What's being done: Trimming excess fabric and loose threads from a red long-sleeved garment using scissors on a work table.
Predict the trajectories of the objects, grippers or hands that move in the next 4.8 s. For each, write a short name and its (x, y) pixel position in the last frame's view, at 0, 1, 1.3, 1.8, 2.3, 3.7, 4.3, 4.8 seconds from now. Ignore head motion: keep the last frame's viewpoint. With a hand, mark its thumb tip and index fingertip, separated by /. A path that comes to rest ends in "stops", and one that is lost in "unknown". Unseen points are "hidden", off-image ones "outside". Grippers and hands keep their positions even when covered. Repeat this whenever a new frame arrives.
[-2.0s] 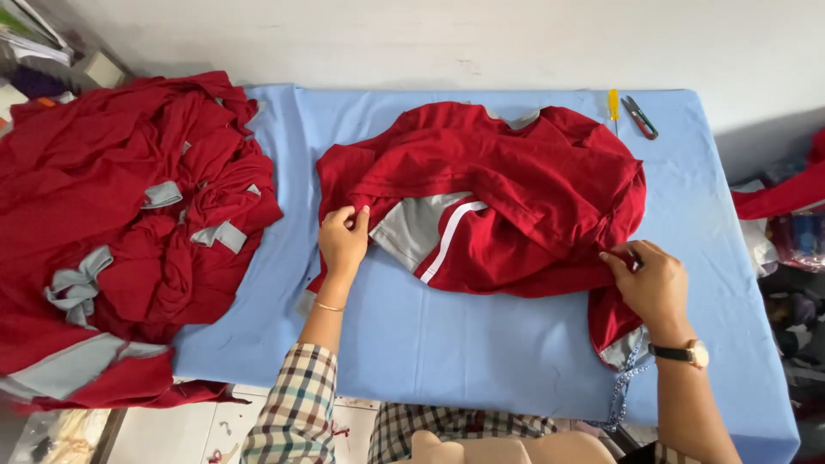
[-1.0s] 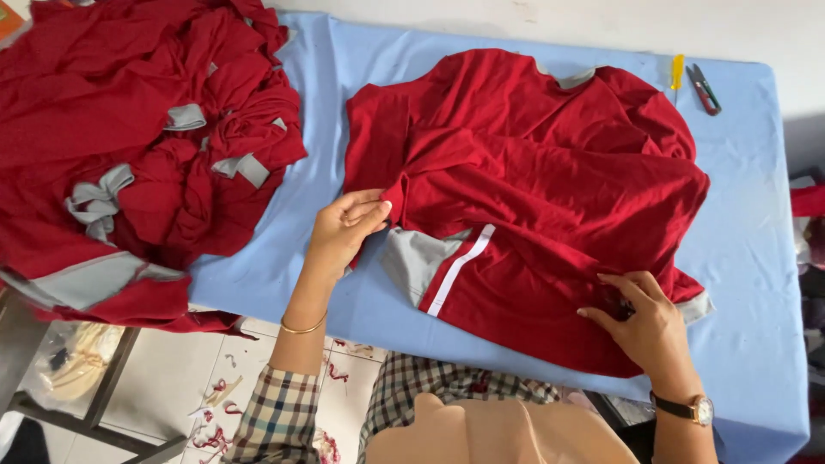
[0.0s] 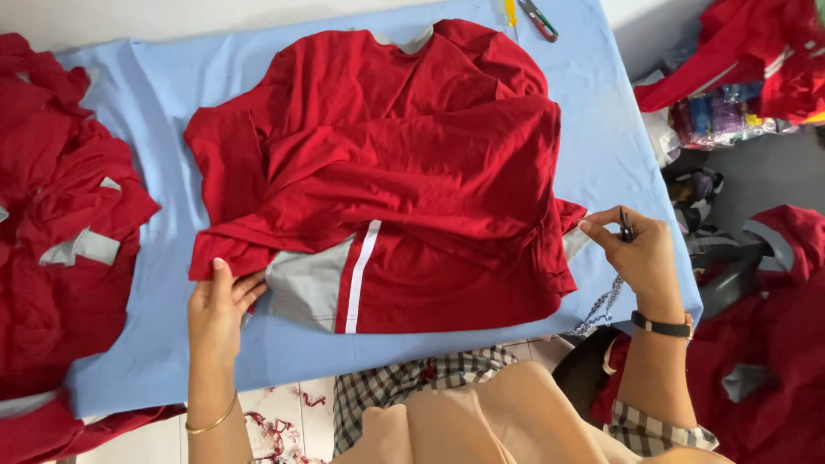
red long-sleeved shirt with grey trim: (400, 180) (396, 183) (396, 183) (396, 183) (388, 190) (373, 193) (368, 195) (376, 193)
dark blue thread snips on a cord: (625, 228) (580, 306) (524, 352) (634, 289) (536, 284) (513, 311) (514, 302) (502, 321)
left hand: (226, 261)/(242, 262) (384, 327)/(373, 299) (478, 359)/(486, 344) (178, 392)/(179, 385) outside (459, 307)/(453, 307) (455, 309)/(452, 304) (467, 310)/(460, 319)
right hand: (581, 227)/(585, 229) (549, 314)/(549, 318) (486, 345)/(485, 353) (655, 265)/(623, 249) (528, 277)/(512, 262) (466, 304)/(468, 295) (480, 303)/(487, 292) (491, 324)/(492, 312)

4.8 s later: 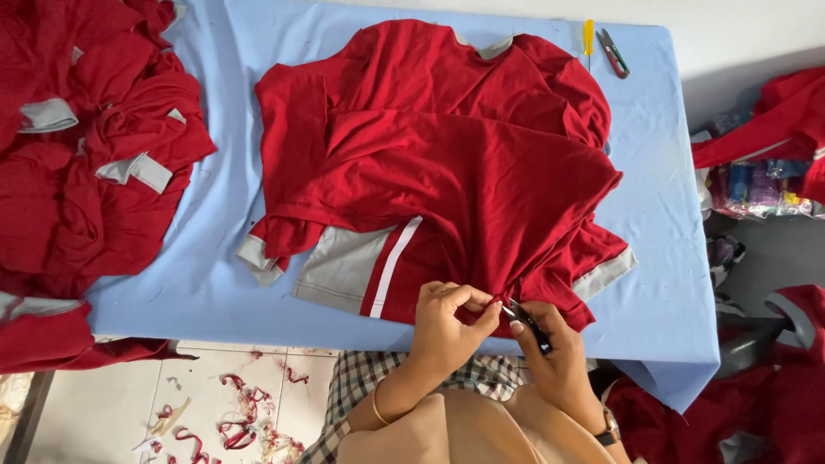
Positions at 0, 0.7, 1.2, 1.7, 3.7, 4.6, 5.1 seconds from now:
red long-sleeved shirt with grey trim: (449, 170) (448, 172) (452, 171) (454, 171) (485, 123) (430, 174) (429, 170)
dark blue thread snips on a cord: (527, 325) (526, 324) (528, 327) (532, 329) hidden (499, 357) (575, 270)
left hand: (499, 305)/(490, 313) (503, 313)/(497, 320) (502, 315)/(500, 313) (500, 309)/(503, 307) (224, 20)/outside (228, 59)/(236, 61) (277, 164)/(273, 152)
right hand: (516, 326)/(518, 315) (517, 324)/(519, 312) (519, 326)/(516, 321) (521, 328)/(519, 326) (705, 380)/(704, 358) (474, 370)/(473, 362) (564, 281)/(571, 254)

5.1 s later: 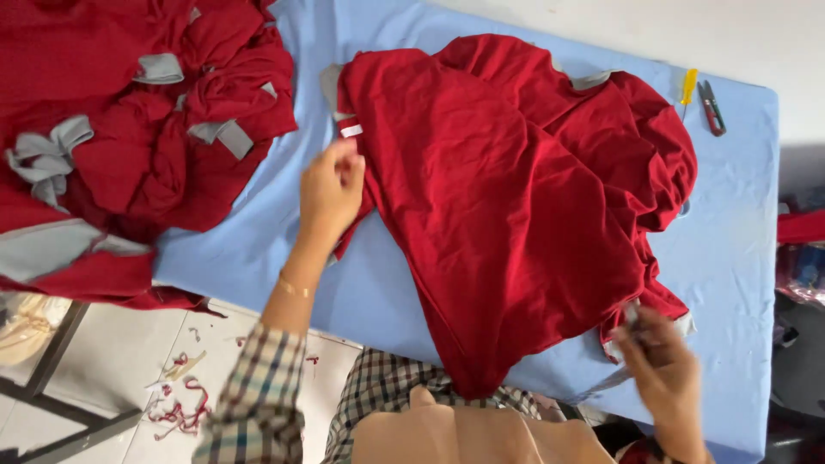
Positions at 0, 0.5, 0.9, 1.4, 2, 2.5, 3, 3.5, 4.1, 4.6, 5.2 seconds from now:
red long-sleeved shirt with grey trim: (505, 196) (501, 203) (499, 202) (489, 204) (502, 211) (500, 200) (499, 195) stops
dark blue thread snips on a cord: (637, 330) (694, 285) (681, 295) stops
large scissors with grey-blue handles: (686, 208) (686, 208) (686, 208) (666, 189) (700, 254) (772, 369) (542, 390) (525, 384) (528, 377) (539, 372) (540, 376)
left hand: (359, 160)/(357, 147) (434, 275)/(429, 288) (419, 317)/(422, 301) (443, 355)/(445, 335) (458, 374)/(458, 331) (461, 337)/(460, 305) (447, 319)/(447, 284) (431, 305)/(437, 286) (443, 323)/(443, 297) (451, 328)/(450, 305) (452, 326)/(454, 306)
right hand: (619, 337)/(632, 311) (677, 284)/(695, 270) (680, 232)/(687, 224) (658, 193)/(662, 185) (708, 266)/(699, 270) (714, 416)/(723, 393) outside/(537, 403) (522, 427)/(546, 417) (526, 420)/(549, 395) (544, 413)/(566, 384) (555, 410)/(570, 391)

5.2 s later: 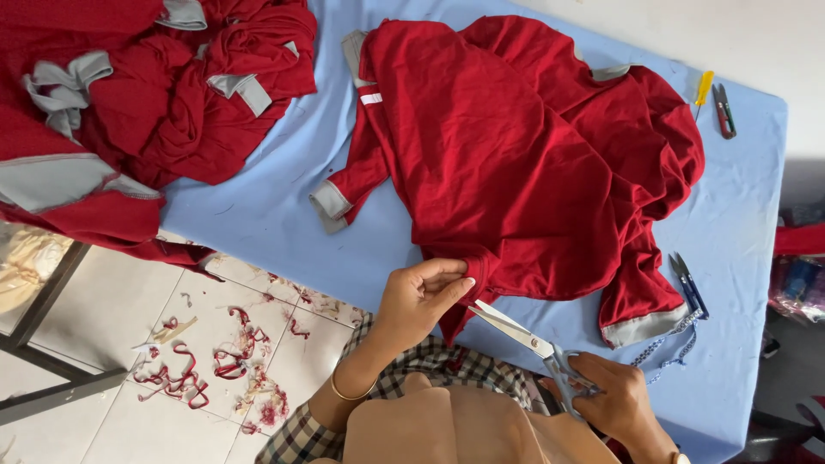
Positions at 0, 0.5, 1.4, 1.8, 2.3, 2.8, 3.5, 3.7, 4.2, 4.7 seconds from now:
large scissors with grey-blue handles: (544, 349) (542, 352) (533, 365) (529, 367) (526, 368) (523, 366) (514, 365) (516, 365) (512, 365) (509, 366)
left hand: (470, 285)/(472, 268) (471, 286)/(471, 268) (472, 306)/(478, 293) (475, 306)/(481, 296) (480, 317)/(485, 296) (478, 317)/(485, 304) (475, 324)/(480, 299) (475, 323)/(482, 307) (475, 328)/(477, 333) (471, 321)/(479, 323)
right hand: (556, 384)/(572, 367) (546, 387)/(565, 386) (526, 398)/(552, 409) (556, 414)/(549, 409) (559, 420)/(553, 415) (525, 400)/(545, 415) (539, 411)/(543, 416) (518, 401)/(533, 406) (523, 405)/(530, 412) (527, 412)/(535, 419)

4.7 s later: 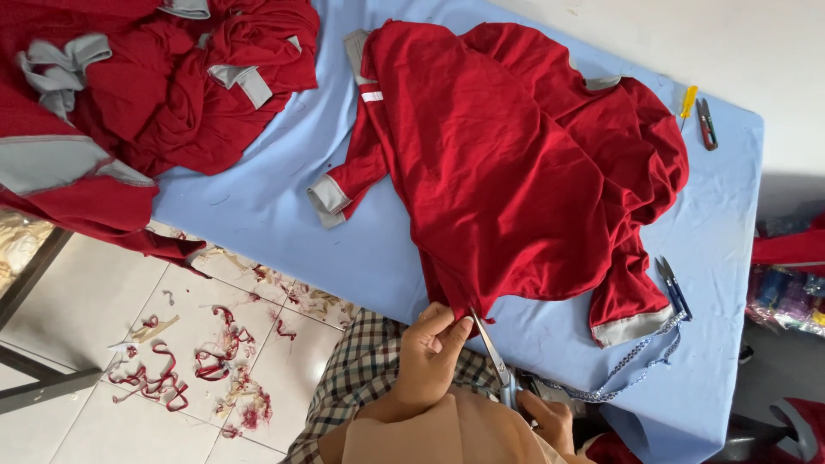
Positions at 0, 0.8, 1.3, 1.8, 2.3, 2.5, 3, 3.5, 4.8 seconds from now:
large scissors with grey-blue handles: (501, 369) (499, 368) (498, 365) (497, 362) (493, 364) (490, 356) (489, 357) (490, 342) (482, 332)
left hand: (468, 322)/(475, 323) (469, 321)/(462, 342) (472, 326)/(468, 344) (474, 326)/(484, 320) (463, 316)/(468, 326) (464, 318)/(467, 328) (460, 308)/(465, 318) (460, 303)/(460, 322) (454, 298)/(446, 312)
right hand: (518, 414)/(526, 421) (515, 412)/(523, 420) (511, 412)/(518, 419) (510, 406)/(516, 413) (507, 401)/(519, 413) (503, 396)/(516, 406) (504, 393)/(517, 403) (477, 386)/(499, 393) (469, 375)/(503, 388)

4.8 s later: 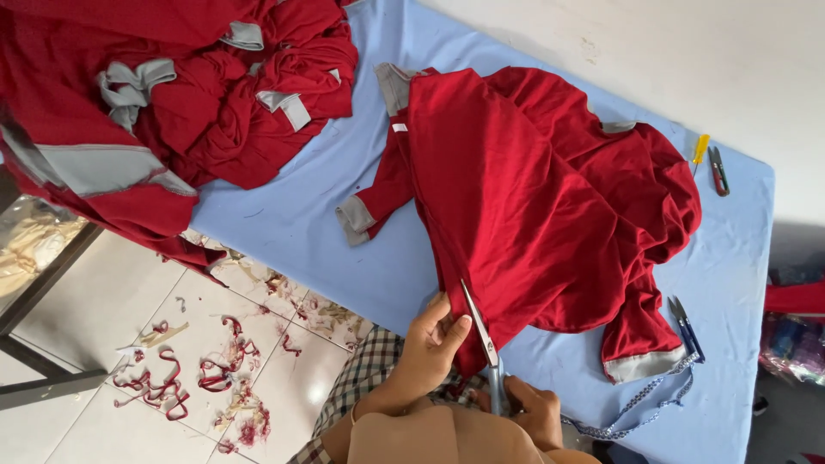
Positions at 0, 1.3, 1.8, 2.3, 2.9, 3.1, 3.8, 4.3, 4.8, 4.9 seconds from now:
large scissors with grey-blue handles: (491, 354) (484, 347) (482, 348) (482, 346) (479, 338) (479, 345) (477, 342) (475, 332) stops
left hand: (468, 317)/(459, 331) (456, 309)/(465, 282) (450, 303)/(458, 279) (440, 290)/(431, 317) (448, 302)/(456, 297) (438, 291)/(450, 291) (433, 291)/(442, 300) (441, 300)/(434, 312) (440, 298)/(448, 285) (439, 299)/(448, 281)
right hand: (476, 397)/(510, 412) (467, 392)/(500, 402) (463, 400)/(496, 400) (469, 388)/(496, 398) (466, 379)/(499, 391) (465, 387)/(497, 396) (463, 386)/(490, 391) (464, 372)/(487, 380) (454, 383)/(493, 379) (456, 377)/(491, 378)

